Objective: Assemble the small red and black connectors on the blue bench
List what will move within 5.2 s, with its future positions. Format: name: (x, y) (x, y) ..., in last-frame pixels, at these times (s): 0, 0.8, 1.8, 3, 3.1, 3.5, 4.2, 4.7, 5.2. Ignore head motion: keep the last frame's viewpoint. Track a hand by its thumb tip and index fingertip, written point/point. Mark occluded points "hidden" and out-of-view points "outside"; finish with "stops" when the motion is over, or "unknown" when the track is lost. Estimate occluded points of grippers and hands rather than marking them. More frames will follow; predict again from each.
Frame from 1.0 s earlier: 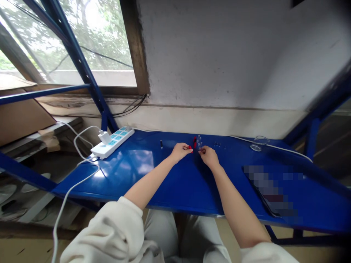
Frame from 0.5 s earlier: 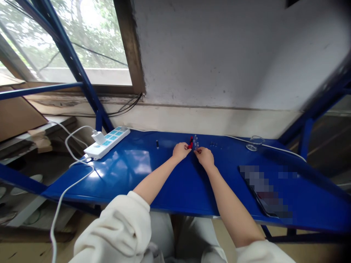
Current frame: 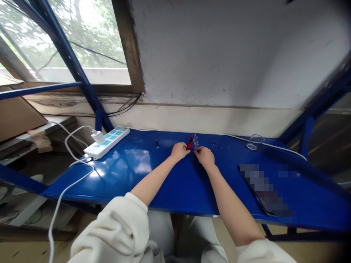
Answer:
small black connector: (157, 143) (155, 143) (159, 144) (175, 144) (176, 144) (177, 145) (174, 144) (175, 144) (176, 148)
small clear connector cap: hidden hidden hidden hidden hidden hidden (181, 146) (183, 147) (194, 153)
left hand: (190, 151)/(187, 149) (158, 143)/(155, 136) (164, 143)/(163, 143) (178, 145)/(180, 143) (177, 145)/(180, 143) (176, 143)/(177, 144) (173, 141)/(174, 143) (177, 145)/(178, 144) (182, 149)/(180, 149)
right hand: (196, 151)/(197, 151) (188, 153)/(190, 159) (185, 155)/(187, 161) (183, 147)/(183, 151) (184, 148)/(183, 151) (183, 148)/(183, 149) (184, 149)/(183, 147) (185, 150)/(183, 148) (196, 157)/(196, 156)

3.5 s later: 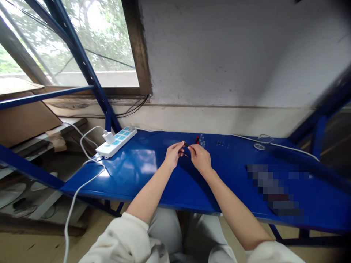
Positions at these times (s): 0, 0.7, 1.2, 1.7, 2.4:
small black connector: (184, 145) (181, 143) (182, 144) (183, 148) (194, 150)
small clear connector cap: hidden (188, 145) (190, 146) (201, 152) (202, 152)
left hand: (184, 143)/(184, 144) (180, 141)/(181, 142) (185, 144)/(185, 144) (189, 149)/(187, 148) (197, 153)/(196, 153)
right hand: (191, 148)/(190, 149) (191, 149)/(190, 147) (192, 150)/(190, 148) (203, 156)/(202, 156) (203, 155)/(204, 155)

